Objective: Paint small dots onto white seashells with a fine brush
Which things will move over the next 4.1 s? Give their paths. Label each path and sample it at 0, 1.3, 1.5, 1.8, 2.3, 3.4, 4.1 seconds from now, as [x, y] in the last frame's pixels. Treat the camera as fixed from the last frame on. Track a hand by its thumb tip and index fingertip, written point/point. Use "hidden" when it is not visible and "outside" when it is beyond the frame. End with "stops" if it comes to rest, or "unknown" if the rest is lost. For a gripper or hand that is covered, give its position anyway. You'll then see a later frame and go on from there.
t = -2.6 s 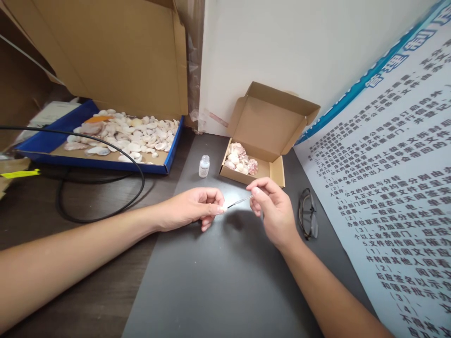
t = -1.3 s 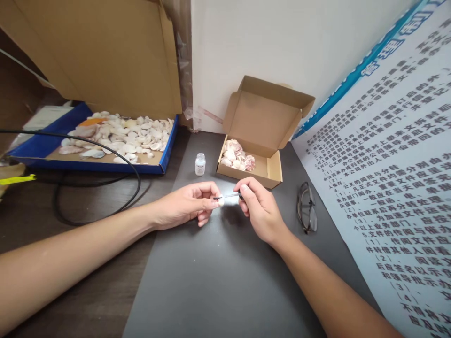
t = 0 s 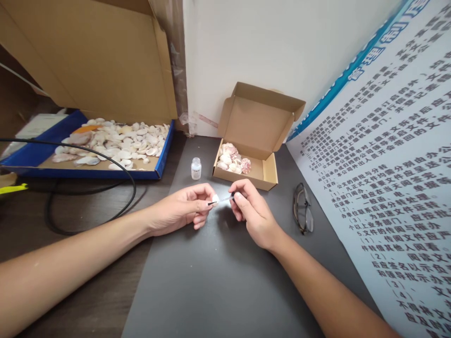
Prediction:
fine brush with black cap handle: [224, 199] [229, 196] [231, 193] [231, 197] [230, 196] [235, 197] [234, 199]
right hand: [234, 194]/[231, 195] [238, 183]/[236, 194] [242, 182]/[242, 190] [241, 184]/[242, 192] [238, 183]/[240, 191] [242, 187]/[246, 194] [242, 188]/[245, 194]

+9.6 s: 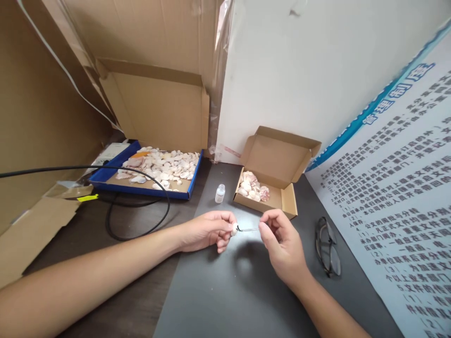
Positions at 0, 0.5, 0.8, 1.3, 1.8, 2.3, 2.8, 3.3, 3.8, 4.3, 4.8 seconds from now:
left hand: [237, 230]/[233, 230] [236, 230]/[234, 230] [236, 230]/[233, 230] [237, 231]/[233, 232] [237, 233]/[233, 232] [236, 233]/[232, 231] [235, 231]/[232, 231] [237, 231]/[232, 231] [244, 225]/[237, 226] [253, 182]/[254, 184] [252, 185]/[251, 186]

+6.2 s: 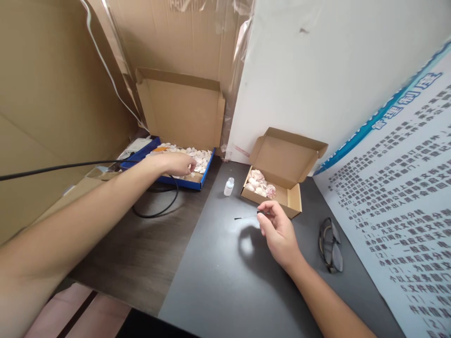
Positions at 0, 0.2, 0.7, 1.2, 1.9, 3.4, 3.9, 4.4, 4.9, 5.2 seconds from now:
fine brush with black cap handle: [249, 216] [249, 217] [248, 218] [257, 205] [249, 212] [246, 177] [237, 172] [232, 172] stops
small white seashell: hidden hidden [196, 167] [230, 199] [233, 210] [232, 220] [223, 193] [225, 196] stops
left hand: [186, 173]/[190, 175] [188, 178]/[194, 177] [189, 178]/[191, 176] [238, 208]/[226, 203] [235, 212]/[232, 214] [236, 226]/[231, 222] [227, 197]/[222, 198] [222, 202]/[224, 201] stops
right hand: [258, 214]/[259, 212] [257, 215]/[259, 213] [256, 215]/[257, 214] [267, 204]/[268, 205] [259, 208]/[256, 211] [250, 179]/[251, 174] [237, 170]/[239, 170] [231, 170]/[231, 170] [233, 169]/[233, 170] [233, 170]/[234, 171]

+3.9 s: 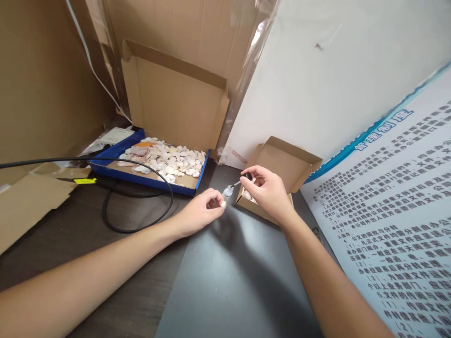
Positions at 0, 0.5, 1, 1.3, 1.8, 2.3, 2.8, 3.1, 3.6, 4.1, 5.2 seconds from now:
fine brush with black cap handle: [240, 181] [234, 181] [235, 181] [237, 182] [237, 183] [236, 183] [253, 191] [264, 197] [263, 200] [261, 196] [256, 201]
small white seashell: [223, 204] [223, 206] [224, 208] [223, 208] [225, 209] [227, 213] hidden hidden hidden hidden hidden
small clear bottle: [228, 192] [227, 191] [225, 193] [225, 194] [226, 194] [227, 197] [232, 197] [237, 201] stops
left hand: [228, 209]/[222, 209] [219, 212]/[222, 211] [219, 212]/[223, 212] [219, 212]/[223, 211] [218, 212]/[224, 213] [218, 216]/[226, 217] [226, 210]/[233, 214] [231, 213]/[238, 216] [229, 216]/[238, 219] [228, 216]/[234, 221] [227, 217]/[232, 220]
right hand: [241, 179]/[241, 178] [235, 178]/[233, 178] [236, 178]/[235, 178] [237, 179]/[237, 180] [237, 180]/[240, 183] [234, 180]/[238, 183] [254, 191]/[255, 190] [269, 200]/[268, 195] [263, 203]/[260, 199] [265, 196]/[259, 191] [258, 200]/[256, 198]

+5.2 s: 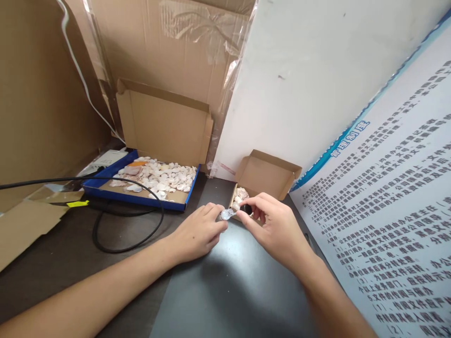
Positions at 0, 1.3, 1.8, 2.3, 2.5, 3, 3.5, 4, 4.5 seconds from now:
fine brush with black cap handle: [239, 212] [275, 192] [269, 196] [241, 232] [241, 233] [237, 235] [245, 240] [243, 239] [242, 242]
small white seashell: hidden [217, 216] [214, 230] [233, 256] [233, 253] [231, 255] [225, 241] [226, 238] [226, 242]
small clear bottle: [225, 216] [217, 201] stops
left hand: [216, 230]/[221, 233] [214, 217]/[216, 219] [217, 237]/[212, 236] [238, 263]/[231, 258] [239, 261]/[231, 260] [237, 257]/[231, 260] [233, 241]/[227, 245] stops
right hand: [240, 212]/[239, 210] [281, 192]/[277, 190] [275, 196]/[271, 195] [252, 228]/[246, 231] [252, 231]/[245, 234] [249, 234]/[243, 235] [255, 237]/[255, 238] [251, 241]/[252, 240] [249, 239]/[250, 240]

